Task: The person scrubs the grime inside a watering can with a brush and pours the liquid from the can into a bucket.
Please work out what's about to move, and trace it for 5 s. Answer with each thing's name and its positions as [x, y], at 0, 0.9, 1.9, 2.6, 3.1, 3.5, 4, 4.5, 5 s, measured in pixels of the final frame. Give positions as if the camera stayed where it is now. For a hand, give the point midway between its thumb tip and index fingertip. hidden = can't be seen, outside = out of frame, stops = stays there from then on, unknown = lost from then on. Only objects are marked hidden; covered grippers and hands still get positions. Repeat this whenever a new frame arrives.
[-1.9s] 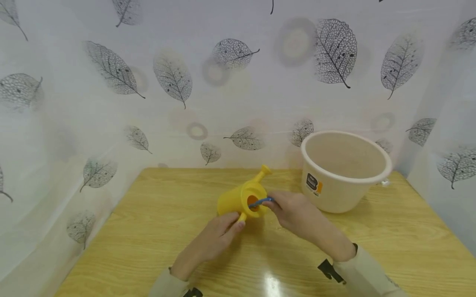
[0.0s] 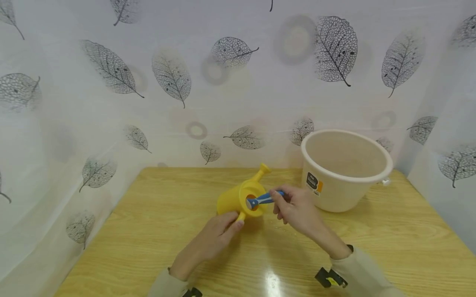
small blue brush: [266, 198] [266, 198] [264, 202] [267, 203] [266, 205] [265, 208] [264, 205] stops
right hand: [269, 197] [271, 196] [268, 199] [273, 203] [263, 206] [262, 210] stops

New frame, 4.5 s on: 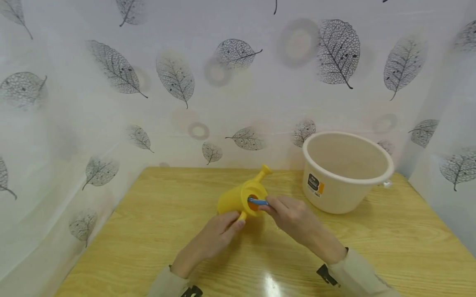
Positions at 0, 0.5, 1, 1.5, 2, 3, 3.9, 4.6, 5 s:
right hand: [264, 210] [266, 212] [265, 213] [264, 207] [265, 207] [265, 197] [265, 198] [266, 206] [268, 203]

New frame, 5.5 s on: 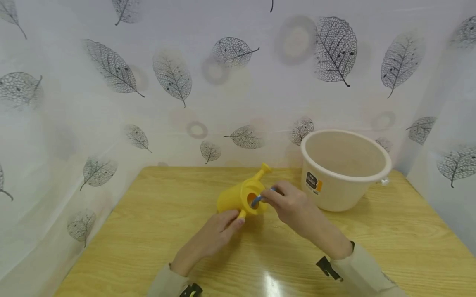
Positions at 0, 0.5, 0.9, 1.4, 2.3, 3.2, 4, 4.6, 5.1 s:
right hand: [263, 199] [261, 201] [261, 199] [262, 196] [265, 195] [268, 194] [265, 196] [268, 194] [269, 192]

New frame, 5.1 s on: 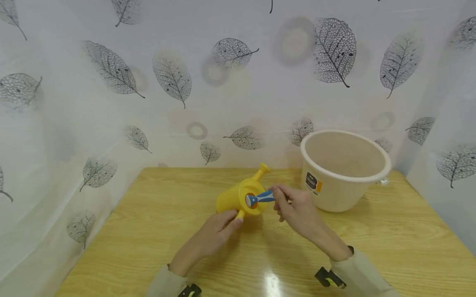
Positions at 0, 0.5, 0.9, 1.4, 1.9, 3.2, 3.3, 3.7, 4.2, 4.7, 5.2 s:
right hand: [269, 193] [268, 193] [273, 190] [269, 191] [276, 191] [262, 204] [261, 204] [266, 205] [259, 203] [263, 204] [259, 201]

